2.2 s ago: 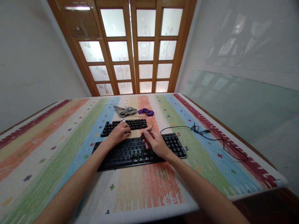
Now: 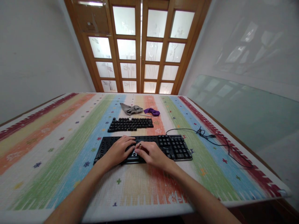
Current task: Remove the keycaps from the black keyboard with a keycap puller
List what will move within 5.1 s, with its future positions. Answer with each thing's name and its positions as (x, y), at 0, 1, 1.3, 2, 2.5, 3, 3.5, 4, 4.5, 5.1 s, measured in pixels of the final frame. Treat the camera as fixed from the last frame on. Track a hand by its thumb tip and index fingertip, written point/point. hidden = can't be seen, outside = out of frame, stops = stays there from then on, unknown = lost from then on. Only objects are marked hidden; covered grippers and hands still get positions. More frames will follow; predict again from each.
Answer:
thin metal keycap puller: (140, 146) (145, 143) (146, 141) (152, 136) (152, 139) (153, 138) (154, 136) (156, 134) (152, 138) (150, 139)
black keycap: hidden hidden hidden (140, 146) (140, 149) (140, 147) (138, 142) (136, 133) (141, 130) (138, 130)
left hand: (134, 146)/(137, 145) (135, 148)/(137, 146) (135, 147)/(137, 146) (139, 148)/(140, 139) (140, 152)/(141, 145) (139, 151)/(140, 145) (138, 146)/(137, 140) (136, 135)/(137, 134) (139, 132)/(142, 133) (139, 130)/(140, 131)
right hand: (135, 150)/(137, 154) (139, 147)/(140, 152) (140, 144)/(141, 150) (148, 138)/(143, 141) (147, 140)/(144, 143) (148, 140)/(144, 144) (149, 136)/(146, 142) (150, 136)/(147, 142) (148, 139)/(144, 143) (147, 140)/(144, 144)

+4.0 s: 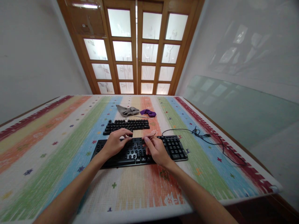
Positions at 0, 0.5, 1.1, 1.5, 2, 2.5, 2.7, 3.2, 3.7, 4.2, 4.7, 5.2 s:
thin metal keycap puller: (151, 136) (147, 140) (146, 141) (146, 140) (145, 142) (145, 142) (145, 142) (144, 143) (144, 142) (146, 142) (152, 136) (148, 141)
black keycap: (131, 135) (137, 132) (135, 131) hidden hidden hidden hidden hidden hidden hidden hidden (134, 131)
left hand: (132, 137)/(133, 136) (135, 134)/(138, 134) (135, 132)/(136, 133) (137, 131)/(138, 129) (142, 128)/(142, 128) (142, 128)/(142, 129) (142, 128)/(142, 129) (142, 128)/(142, 129) (142, 127)/(142, 129) (142, 128)/(143, 129) (140, 128)/(140, 129) (134, 147)/(138, 149)
right hand: (146, 138)/(143, 144) (143, 141)/(140, 145) (143, 142)/(139, 146) (142, 142)/(140, 146) (142, 145)/(139, 147) (141, 145)/(139, 147) (141, 145)/(138, 147) (141, 146)/(138, 147) (141, 146)/(138, 147) (142, 144)/(139, 146) (146, 138)/(150, 149) (142, 143)/(143, 149)

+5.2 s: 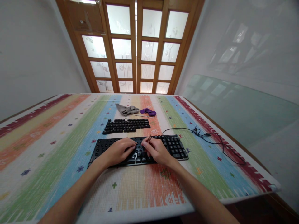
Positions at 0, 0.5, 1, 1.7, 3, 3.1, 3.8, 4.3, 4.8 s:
thin metal keycap puller: (149, 140) (140, 147) (142, 138) (151, 136) (152, 137) stops
black keycap: hidden hidden hidden (139, 146) (141, 134) (141, 134) (138, 130) stops
left hand: (135, 147)/(138, 148) (135, 151)/(138, 152) (134, 152)/(138, 152) (140, 151)/(141, 140) (140, 134)/(141, 134) (139, 134)/(141, 135) (139, 131)/(139, 132) (138, 130)/(139, 130) (139, 140)/(140, 141)
right hand: (143, 142)/(143, 148) (136, 153)/(138, 156) (138, 141)/(140, 146) (148, 139)/(144, 141) (146, 139)/(144, 142) (146, 140)/(144, 142) (146, 141)/(144, 143) (146, 141)/(144, 144) (146, 142)/(148, 147)

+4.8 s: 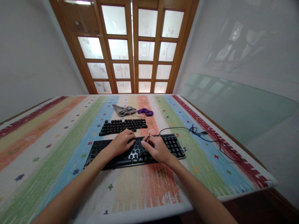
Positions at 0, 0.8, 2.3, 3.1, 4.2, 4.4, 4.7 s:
thin metal keycap puller: (148, 139) (143, 143) (148, 136) (150, 134) (145, 139) stops
black keycap: hidden hidden (138, 145) (138, 135) (138, 129) stops
left hand: (135, 140)/(136, 141) (133, 147)/(136, 143) (138, 151)/(140, 145) (139, 136)/(139, 135) (139, 131)/(139, 131) stops
right hand: (142, 142)/(144, 147) (137, 147)/(140, 152) (145, 138)/(142, 141) (146, 136)/(146, 142) (141, 143)/(140, 147) stops

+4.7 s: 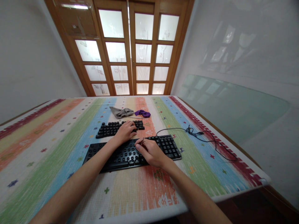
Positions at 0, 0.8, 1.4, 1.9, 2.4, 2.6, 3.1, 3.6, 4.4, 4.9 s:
thin metal keycap puller: (141, 142) (152, 133) (149, 149) (147, 147) (145, 149) (145, 149) (145, 151) stops
left hand: (136, 133)/(136, 131) (140, 149)/(141, 150) (145, 161)/(143, 157) (143, 157)/(142, 157) stops
right hand: (137, 146)/(136, 149) (148, 134)/(148, 141) (149, 156)/(149, 154) (149, 158)/(151, 155) (149, 156)/(149, 155) (149, 156)/(150, 155) (148, 155)/(150, 156) (150, 155)/(149, 156) (150, 154)/(148, 156) (147, 157)/(150, 156)

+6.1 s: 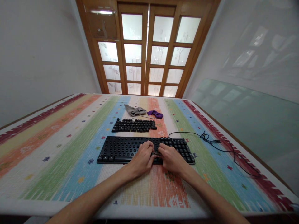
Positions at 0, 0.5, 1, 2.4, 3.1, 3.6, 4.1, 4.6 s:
thin metal keycap puller: (157, 154) (157, 154) (156, 150) (156, 125) (156, 125) (157, 125) (156, 121) (134, 134)
wide black keycap: (156, 154) (156, 154) (155, 150) (151, 131) (151, 130) (150, 130) (150, 130) hidden
left hand: (153, 156)/(154, 156) (154, 154)/(156, 156) (153, 149)/(153, 150) (104, 132)/(105, 127) (104, 133)/(106, 129) (105, 133)/(107, 130) (103, 133)/(105, 133) (110, 139)/(113, 136)
right hand: (164, 155)/(160, 158) (165, 155)/(161, 157) (157, 152)/(156, 150) (157, 132)/(156, 132) (155, 132)/(156, 131) (155, 130)/(157, 129) (153, 124)/(154, 126) (133, 136)/(135, 142)

